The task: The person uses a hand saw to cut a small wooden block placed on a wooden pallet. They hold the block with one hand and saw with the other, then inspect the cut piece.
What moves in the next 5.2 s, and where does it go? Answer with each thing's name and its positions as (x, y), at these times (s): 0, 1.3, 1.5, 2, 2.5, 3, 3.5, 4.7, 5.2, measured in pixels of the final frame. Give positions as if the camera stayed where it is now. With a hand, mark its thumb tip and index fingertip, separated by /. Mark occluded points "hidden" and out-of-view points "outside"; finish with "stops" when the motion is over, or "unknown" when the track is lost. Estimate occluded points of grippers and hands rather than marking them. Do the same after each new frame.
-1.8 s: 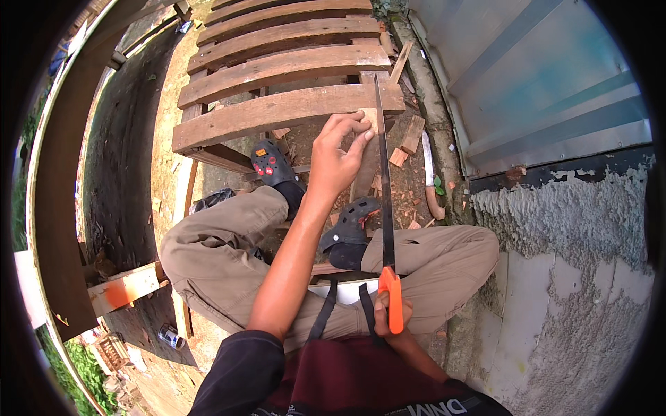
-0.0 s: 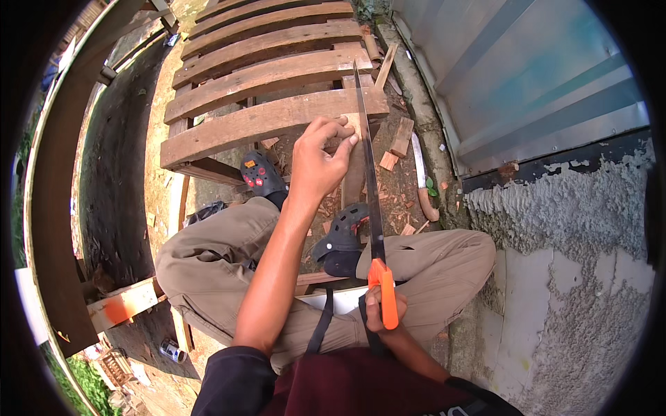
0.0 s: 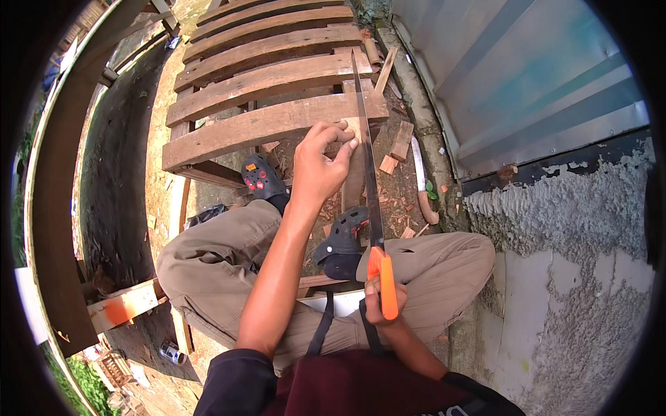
hand saw with orange handle: (374, 216) (378, 130) (377, 182) (377, 137) (369, 127) (373, 187) (377, 167) (371, 225) (373, 252)
long wooden block: (354, 166) (357, 146) (354, 149) (357, 144) (356, 136) (356, 158) (355, 168) stops
left hand: (353, 142)/(351, 136) (357, 139)/(355, 133) (356, 145)/(354, 139) (354, 142)/(352, 134) (354, 139)/(351, 132) (354, 139)/(352, 131) (353, 130)/(348, 121) (351, 120)/(346, 111) (352, 128)/(348, 117)
right hand: (367, 278)/(368, 280) (367, 203)/(367, 217) (369, 255)/(370, 267) (365, 212)/(366, 227) (359, 195)/(362, 209) (366, 266)/(381, 248) (378, 229)/(400, 207) (359, 270)/(362, 271) (366, 293)/(366, 294)

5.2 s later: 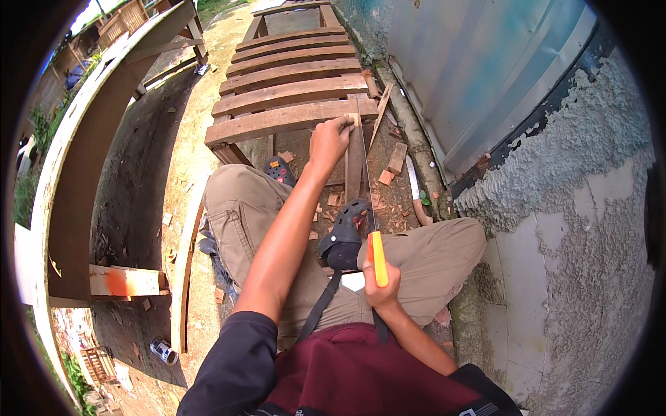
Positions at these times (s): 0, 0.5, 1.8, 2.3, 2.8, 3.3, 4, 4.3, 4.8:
hand saw with orange handle: (370, 213) (364, 155) (370, 168) (372, 210) (366, 185) (367, 128) (367, 158) (372, 149) (377, 199)
right hand: (366, 252)/(367, 255) (359, 195)/(361, 205) (369, 214)/(370, 217) (368, 255)/(367, 255) (363, 226)/(363, 233) (367, 177)/(368, 190) (366, 207)/(367, 215) (370, 200)/(370, 210) (376, 251)/(374, 258)

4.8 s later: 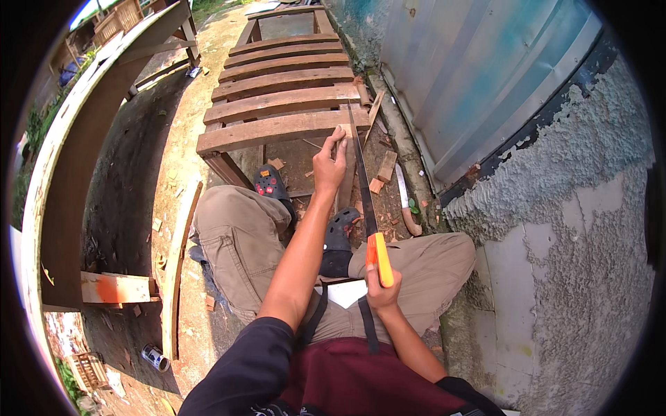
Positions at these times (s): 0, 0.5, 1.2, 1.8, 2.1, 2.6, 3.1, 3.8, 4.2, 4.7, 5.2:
hand saw with orange handle: (368, 211) (362, 193) (354, 217) (357, 197) (359, 158) (356, 135) (360, 141) (356, 147) (361, 165) (360, 188) (363, 219)
long wooden block: (347, 170) (347, 162) (348, 161) stops
left hand: (344, 140)/(342, 131) (340, 149)/(340, 137) (338, 149)/(335, 147) (343, 148)/(341, 145) (346, 149)/(345, 143) (344, 147)/(342, 141) (346, 146)/(344, 137) (345, 151)/(338, 143) (344, 152)/(338, 148) (343, 154)/(337, 148) (346, 152)/(344, 139)
right hand: (367, 262)/(366, 269) (361, 244)/(363, 249) (363, 270)/(364, 268) (358, 246)/(358, 247) (356, 208)/(356, 216) (346, 180)/(348, 195) (355, 191)/(358, 202) (348, 192)/(354, 208) (358, 216)/(361, 228) (355, 235)/(358, 243) (362, 265)/(364, 275)

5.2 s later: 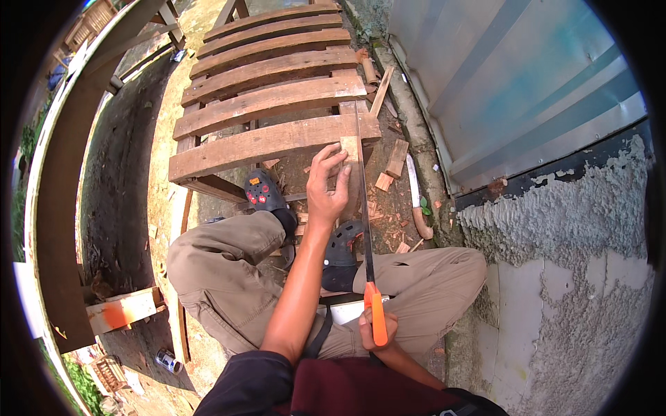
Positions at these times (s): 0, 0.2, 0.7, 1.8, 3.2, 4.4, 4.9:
hand saw with orange handle: (367, 250) (367, 158) (340, 200) (415, 219) (367, 199) (369, 243) (369, 210)
long wooden block: (352, 175) (352, 169) (339, 185) (339, 166) (343, 181) (342, 181) (347, 174)
left hand: (348, 168)/(345, 153) (347, 165)/(344, 151) (325, 167)/(318, 151) (352, 165)/(324, 152) (341, 149)/(326, 140) (337, 151)/(325, 150) (340, 152)/(334, 150)
right hand: (364, 305)/(366, 314) (355, 228)/(357, 242) (335, 269)/(341, 264) (393, 261)/(395, 263) (367, 282)/(378, 256) (369, 330)/(373, 312) (371, 275)/(376, 279)

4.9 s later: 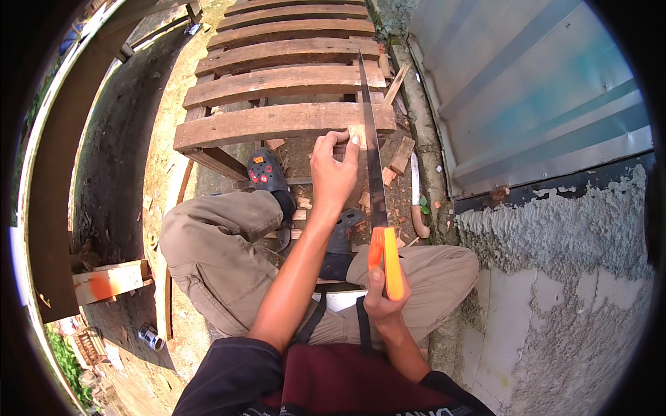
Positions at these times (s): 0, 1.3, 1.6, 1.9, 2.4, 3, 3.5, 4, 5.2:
hand saw with orange handle: (377, 200) (380, 221) (375, 125) (384, 227) (374, 228) (373, 226) (376, 226) (384, 228) (378, 223)
left hand: (355, 138)/(348, 136) (355, 143)/(349, 141) (358, 139)/(351, 137) (361, 140)/(352, 139) (361, 140)/(353, 139) (356, 142)/(349, 134) (366, 181)/(348, 150) (372, 176)/(353, 148) (360, 165)/(353, 151)
right hand: (372, 265)/(376, 269) (369, 290)/(377, 288) (371, 187)/(374, 192) (378, 292)/(379, 282) (356, 295)/(365, 295) (355, 293)/(357, 299) (362, 292)/(364, 303) (368, 291)/(371, 297) (361, 288)/(363, 291)

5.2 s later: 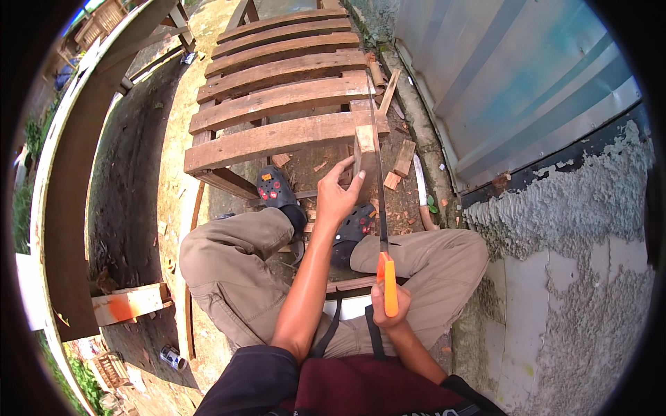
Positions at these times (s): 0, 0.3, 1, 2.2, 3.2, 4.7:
hand saw with orange handle: (383, 224) (383, 226) (392, 203) (386, 126) (394, 174) (388, 171)
left hand: (359, 171)/(351, 158) (356, 125)/(347, 109) (363, 129)/(352, 129) (361, 130)/(352, 130) (362, 125)/(355, 127) (359, 135)/(354, 126)
right hand: (373, 289)/(376, 291) (380, 293)/(380, 296) (386, 274)/(400, 277) (373, 179)/(384, 189) (391, 232)/(395, 236) (393, 226)/(398, 222)

